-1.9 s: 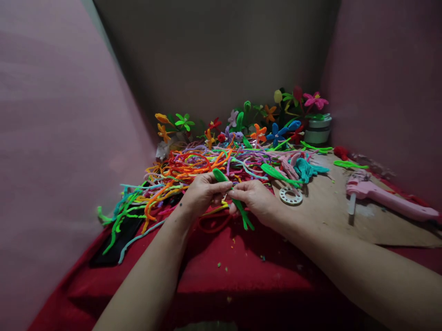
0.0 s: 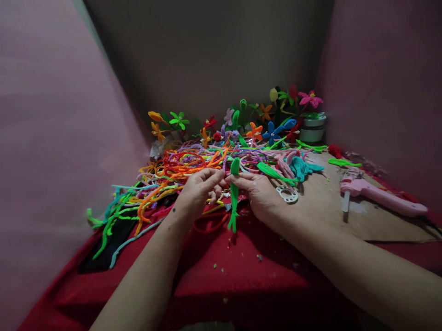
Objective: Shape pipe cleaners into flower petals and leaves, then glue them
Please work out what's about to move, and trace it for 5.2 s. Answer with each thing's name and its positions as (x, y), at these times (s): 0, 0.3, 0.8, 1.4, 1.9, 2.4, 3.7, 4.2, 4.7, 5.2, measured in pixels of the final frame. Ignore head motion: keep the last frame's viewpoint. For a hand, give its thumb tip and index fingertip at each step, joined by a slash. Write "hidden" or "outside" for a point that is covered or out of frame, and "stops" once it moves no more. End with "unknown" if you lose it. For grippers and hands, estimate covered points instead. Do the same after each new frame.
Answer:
green pipe cleaner leaf: (234, 191) (232, 185) (239, 178) (241, 177) (245, 177) (245, 176) (222, 187) (219, 183) (212, 179) (214, 176)
left hand: (227, 173)/(227, 179) (246, 187)/(242, 196) (241, 181)/(240, 193) (241, 182)/(240, 192) (250, 187)/(245, 197) (249, 183)/(247, 193) (220, 170)/(222, 179) (222, 172)/(219, 181) (214, 169)/(211, 177) (224, 174)/(215, 187)
right hand: (228, 179)/(226, 180) (231, 173)/(227, 175) (243, 158)/(241, 167) (247, 156)/(245, 161) (251, 158)/(252, 158) unknown

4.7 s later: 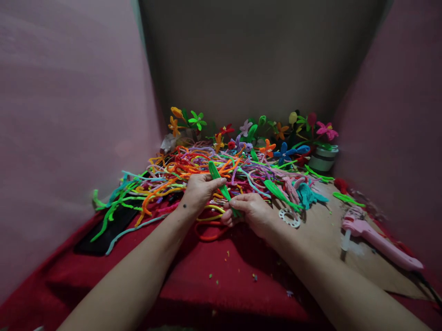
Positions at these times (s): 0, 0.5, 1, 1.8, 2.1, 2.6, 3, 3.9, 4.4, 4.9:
green pipe cleaner leaf: (223, 188) (226, 186) (226, 182) (241, 162) (275, 167) (269, 184) (276, 186) stops
left hand: (227, 179)/(222, 186) (236, 187)/(225, 198) (235, 186)/(223, 196) (236, 180)/(233, 187) (242, 189)/(236, 195) (240, 191)/(236, 198) (239, 190)/(236, 192) (252, 190)/(261, 206) (258, 173)/(256, 176) (270, 169)/(275, 168)
right hand: (229, 203)/(227, 208) (230, 203)/(227, 208) (231, 203)/(229, 206) (250, 182)/(245, 192) (282, 174)/(277, 170) (278, 182)/(276, 186) (232, 198)/(236, 204) unknown

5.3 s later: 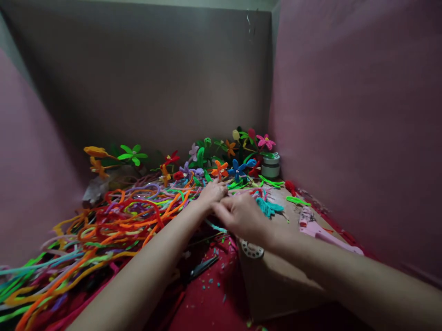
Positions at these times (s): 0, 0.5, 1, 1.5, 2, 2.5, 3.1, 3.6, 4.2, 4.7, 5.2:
right hand: (217, 204)/(223, 217) (241, 195)/(238, 194) (241, 188)/(235, 187) (237, 187)/(236, 188) (240, 183)/(235, 183) (241, 181)/(236, 182) (241, 188)/(237, 189) (238, 188)/(234, 188) (237, 189)/(236, 188) (241, 186)/(236, 188) (242, 188)/(239, 189)

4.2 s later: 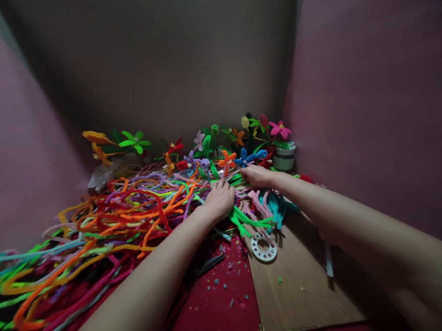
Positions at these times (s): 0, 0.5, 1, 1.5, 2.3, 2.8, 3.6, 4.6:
left hand: (231, 193)/(232, 192) (231, 193)/(232, 192) (234, 195)/(232, 196) (232, 197)/(230, 198) (234, 206)/(231, 205) (229, 208)/(229, 203) (227, 205)/(229, 203) (228, 201)/(229, 199)
right hand: (245, 181)/(244, 180) (250, 178)/(245, 180) (251, 180)/(247, 181) (251, 182)/(245, 181) (245, 193)/(244, 194) (243, 181)/(242, 182) (244, 180)/(241, 177) (246, 196)/(246, 194)

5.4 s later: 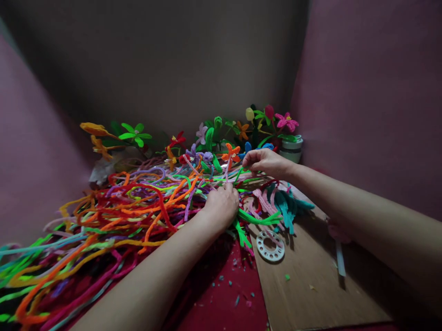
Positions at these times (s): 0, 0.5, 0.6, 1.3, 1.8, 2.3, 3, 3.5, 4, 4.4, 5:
long green pipe cleaners: (238, 177) (239, 174) (241, 173) (195, 159) (215, 162) (204, 159) (229, 170) (226, 169) (224, 168) (222, 167) (219, 167)
left hand: (232, 197)/(232, 195) (231, 196)/(232, 194) (231, 197)/(232, 194) (239, 163)/(240, 150) (227, 170)/(224, 159) (207, 170)/(211, 176) (225, 176)/(224, 175) (222, 176)/(222, 175) (219, 174)/(220, 173) stops
right hand: (251, 171)/(245, 167) (251, 166)/(249, 169) (256, 167)/(257, 170) (252, 164)/(251, 169) (221, 188)/(225, 194) (237, 192)/(233, 191) (235, 206)/(233, 203) (249, 178)/(244, 178) (246, 180)/(240, 176) (247, 181)/(242, 179) (248, 184)/(244, 185)

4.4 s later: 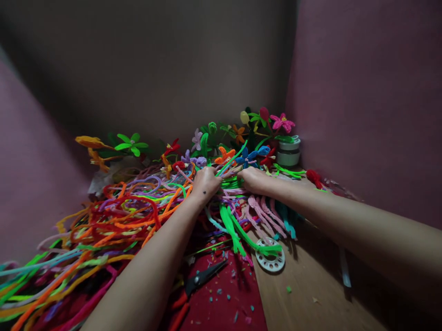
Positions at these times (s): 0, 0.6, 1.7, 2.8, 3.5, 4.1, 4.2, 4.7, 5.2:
long green pipe cleaners: (220, 173) (216, 172) (231, 170) (243, 172) (267, 135) (167, 239) (169, 239) (179, 237) (182, 240)
left hand: (218, 178)/(217, 180) (218, 178)/(217, 181) (232, 177)/(237, 178) (238, 185)/(234, 193) (209, 189)/(204, 179) (140, 243)/(150, 237) (145, 243)/(154, 237) (152, 241)/(152, 241) (160, 243)/(168, 241)
right hand: (245, 186)/(241, 183) (246, 188)/(243, 189) (244, 171)/(235, 165) (249, 163)/(251, 162) (303, 135)/(315, 131) (203, 220)/(211, 219) (207, 218)/(213, 219) (230, 211)/(233, 208) (235, 202)/(236, 200)

